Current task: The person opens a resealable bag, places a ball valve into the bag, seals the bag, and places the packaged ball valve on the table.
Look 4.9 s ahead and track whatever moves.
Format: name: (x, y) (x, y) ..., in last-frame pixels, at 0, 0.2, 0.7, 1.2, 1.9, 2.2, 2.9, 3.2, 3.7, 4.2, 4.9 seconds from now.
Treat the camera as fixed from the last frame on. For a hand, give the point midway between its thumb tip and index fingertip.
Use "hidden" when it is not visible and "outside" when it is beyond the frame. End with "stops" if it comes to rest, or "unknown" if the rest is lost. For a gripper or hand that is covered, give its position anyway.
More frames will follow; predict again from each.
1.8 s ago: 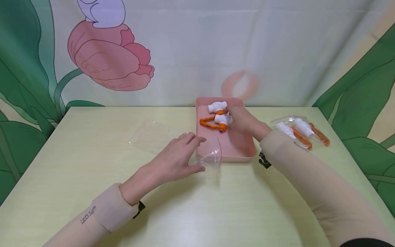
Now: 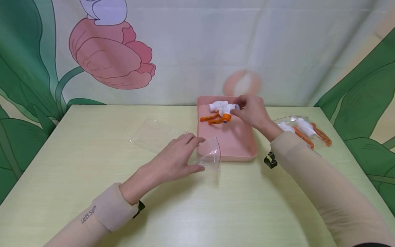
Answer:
white ball valve with orange handle: (226, 113) (225, 113) (227, 115) (229, 116) (235, 115) (236, 117) (225, 126) (221, 127) (216, 129) (213, 131) (212, 132)
clear resealable bag: (206, 154) (206, 154) (204, 153) (202, 151) (197, 145) (194, 142) (199, 140) stops
left hand: (198, 152) (198, 152) (197, 150) (195, 148) (192, 143) (189, 140) (193, 137) (194, 137) (195, 135) (198, 137) (201, 138)
right hand: (224, 110) (222, 110) (224, 111) (226, 113) (234, 111) (236, 113) (227, 120) (223, 122) (219, 124) (216, 126) (215, 127)

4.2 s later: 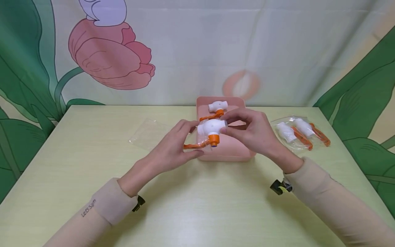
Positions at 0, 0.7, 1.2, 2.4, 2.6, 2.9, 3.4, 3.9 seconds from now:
white ball valve with orange handle: (212, 131) (211, 133) (210, 134) (206, 138) (206, 138) (207, 139) (209, 142) (209, 142)
clear resealable bag: (199, 139) (201, 139) (201, 140) (203, 141) (204, 141) (205, 142) (206, 146) (206, 145)
left hand: (197, 137) (200, 138) (202, 138) (208, 136) (208, 135) (209, 135) (205, 130) (205, 133)
right hand: (215, 126) (215, 127) (212, 129) (206, 134) stops

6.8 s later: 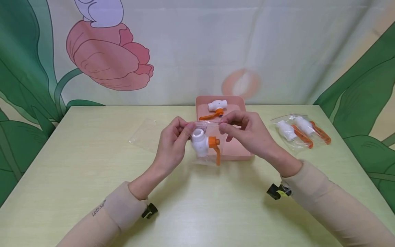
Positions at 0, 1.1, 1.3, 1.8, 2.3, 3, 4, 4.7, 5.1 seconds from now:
white ball valve with orange handle: (204, 143) (211, 142) (210, 142) (206, 144) (207, 146) (210, 146) stops
clear resealable bag: (206, 143) (213, 141) (213, 141) (209, 142) (208, 145) (211, 146) stops
left hand: (190, 128) (192, 125) (192, 125) (191, 124) (193, 126) (200, 126) (200, 129) (203, 133) (203, 134)
right hand: (213, 127) (216, 122) (217, 122) (215, 123) (209, 128) (210, 129) (207, 132) stops

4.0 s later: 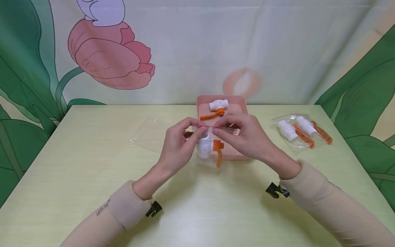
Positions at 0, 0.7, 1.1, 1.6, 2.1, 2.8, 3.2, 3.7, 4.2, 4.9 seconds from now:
white ball valve with orange handle: (209, 147) (212, 148) (211, 148) (210, 148) (208, 147) (209, 151) (212, 148) (212, 152) (211, 145) (214, 140)
clear resealable bag: (210, 147) (213, 147) (212, 148) (212, 148) (211, 147) (211, 151) (214, 148) (215, 153) (214, 145) (216, 140)
left hand: (201, 128) (204, 133) (204, 133) (202, 133) (197, 134) (196, 138) (198, 136) (196, 134) (193, 131) (194, 130)
right hand: (208, 131) (208, 134) (208, 134) (212, 134) (214, 133) (219, 137) (218, 132) (219, 126) (212, 138) (208, 140)

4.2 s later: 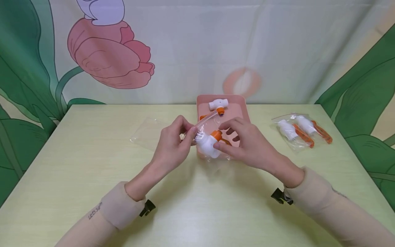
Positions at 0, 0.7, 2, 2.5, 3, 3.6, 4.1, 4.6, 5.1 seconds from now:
white ball valve with orange handle: (211, 144) (214, 140) (238, 144) (265, 146) (284, 157) (293, 156) (292, 150) (294, 146) (293, 142)
clear resealable bag: (214, 144) (215, 140) (237, 143) (264, 145) (282, 156) (291, 155) (291, 150) (293, 144) (292, 142)
left hand: (192, 130) (193, 130) (199, 138) (195, 144) (186, 144) (179, 143) (175, 141) (171, 143) (171, 141)
right hand: (211, 138) (208, 139) (230, 142) (254, 144) (271, 155) (277, 153) (278, 148) (278, 143) (278, 139)

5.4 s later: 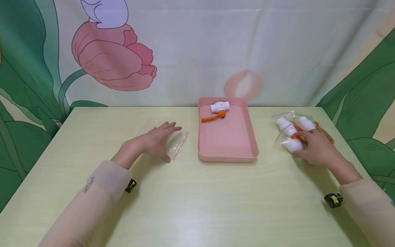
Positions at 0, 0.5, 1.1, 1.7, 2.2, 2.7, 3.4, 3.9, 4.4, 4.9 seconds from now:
clear resealable bag: (162, 139) (163, 140) (165, 142) (170, 141) (177, 144) (186, 150) (203, 158) (207, 161) stops
left hand: (174, 141) (172, 140) (171, 141) (176, 138) (183, 140) (191, 144) (205, 154) (210, 157) stops
right hand: (279, 142) (276, 143) (264, 144) (253, 144) (242, 145) (232, 147) (217, 154) (214, 158) (216, 161) (219, 159)

